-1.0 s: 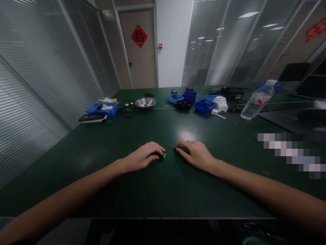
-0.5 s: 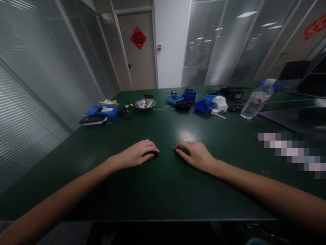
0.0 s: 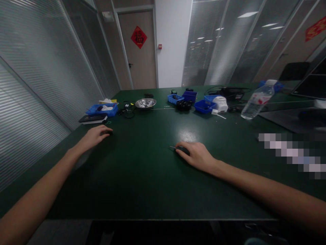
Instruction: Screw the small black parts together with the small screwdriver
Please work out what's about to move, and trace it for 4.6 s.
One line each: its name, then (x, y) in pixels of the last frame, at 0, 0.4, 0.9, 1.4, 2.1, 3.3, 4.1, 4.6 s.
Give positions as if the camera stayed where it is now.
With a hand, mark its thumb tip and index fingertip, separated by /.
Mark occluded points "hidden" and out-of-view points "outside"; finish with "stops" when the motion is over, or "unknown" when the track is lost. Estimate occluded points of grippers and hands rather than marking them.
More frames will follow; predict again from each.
small dark-handled screwdriver: (181, 149) (181, 150) (181, 150) (181, 150) (179, 158) (177, 161) (179, 152) (180, 152)
small black plastic part: (108, 132) (103, 132) (104, 132) (107, 132) (162, 159) (163, 161) (163, 162) (163, 159)
left hand: (111, 135)/(114, 132) (105, 133)/(107, 131) (106, 133)/(105, 131) (110, 132)/(109, 132) (166, 161)/(167, 158) (165, 163)/(168, 161) (166, 165)/(170, 150) (166, 163)/(166, 160)
right hand: (178, 152)/(176, 148) (178, 152)/(176, 148) (178, 152)/(176, 148) (178, 152)/(176, 149) (178, 161)/(173, 158) (176, 166)/(172, 161) (177, 153)/(175, 150) (177, 153)/(175, 150)

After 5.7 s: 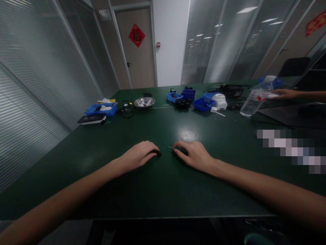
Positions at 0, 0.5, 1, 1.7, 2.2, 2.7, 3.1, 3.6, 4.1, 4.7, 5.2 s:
small black plastic part: (156, 153) (103, 133) (97, 135) stops
left hand: (155, 155)/(160, 153) (105, 135)/(105, 132) (96, 137)/(99, 133) stops

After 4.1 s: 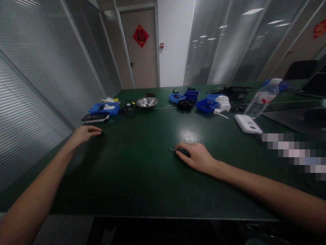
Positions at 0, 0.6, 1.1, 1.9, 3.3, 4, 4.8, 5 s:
small dark-handled screwdriver: (181, 151) (181, 151) (180, 148) (180, 148) (178, 156) (176, 160) (180, 150) (181, 147)
small black plastic part: (100, 133) (100, 133) (100, 133) (101, 133) (159, 157) (161, 160) (160, 156) (160, 155)
left hand: (100, 133)/(100, 131) (103, 134)/(100, 132) (102, 134)/(99, 133) (101, 135)/(99, 133) (162, 160)/(164, 157) (164, 163)/(166, 160) (162, 160)/(165, 150) (163, 158)/(165, 154)
right hand: (178, 153)/(176, 150) (178, 153)/(176, 149) (182, 152)/(179, 153) (188, 155)/(188, 161) (178, 160)/(176, 156) (176, 165)/(170, 159) (179, 153)/(177, 150) (180, 150)/(178, 148)

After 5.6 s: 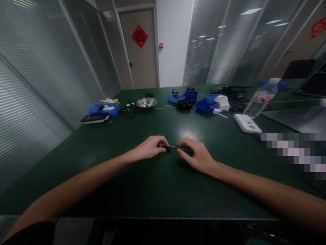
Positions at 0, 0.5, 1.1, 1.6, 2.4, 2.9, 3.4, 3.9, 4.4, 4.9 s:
small black plastic part: (166, 148) (114, 134) (99, 133) stops
left hand: (167, 150)/(168, 148) (116, 136)/(118, 132) (99, 135)/(102, 131) (99, 133)/(101, 130) (101, 131)/(99, 129) (99, 132)/(98, 129) stops

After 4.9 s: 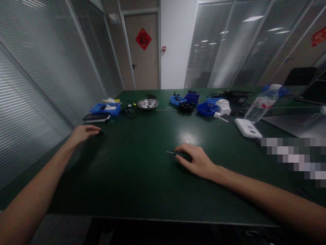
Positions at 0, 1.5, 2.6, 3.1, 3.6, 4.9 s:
small dark-handled screwdriver: (179, 154) (179, 155) (179, 155) (178, 155) (179, 157) (175, 168)
small black plastic part: (99, 133) (99, 133) (100, 133) (121, 137) (160, 156) (160, 163)
left hand: (98, 132)/(99, 130) (100, 133)/(102, 131) (101, 135)/(98, 132) (121, 139)/(120, 137) (163, 159)/(165, 156) (165, 164)/(166, 165)
right hand: (178, 157)/(176, 153) (178, 158)/(176, 153) (178, 158)/(176, 153) (177, 158)/(175, 154) (178, 161)/(175, 156) (178, 171)/(170, 166)

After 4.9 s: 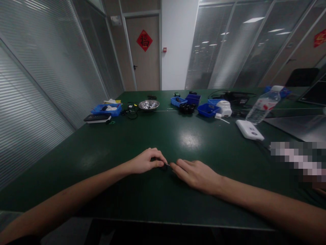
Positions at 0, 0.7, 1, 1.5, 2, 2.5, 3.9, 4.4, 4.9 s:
small dark-handled screwdriver: (176, 169) (176, 165) (180, 157) (181, 156) (181, 156) (180, 157) stops
small black plastic part: (161, 165) (164, 165) (159, 158) (153, 162) (113, 134) (92, 132) stops
left hand: (166, 166)/(167, 166) (167, 170)/(171, 161) (159, 159)/(164, 150) (156, 167)/(157, 164) (115, 136)/(116, 132) (93, 133)/(94, 130) stops
right hand: (179, 173)/(171, 168) (176, 170)/(171, 163) (179, 161)/(176, 155) (179, 159)/(176, 154) (179, 160)/(176, 155) (178, 160)/(176, 156) (178, 162)/(175, 157) stops

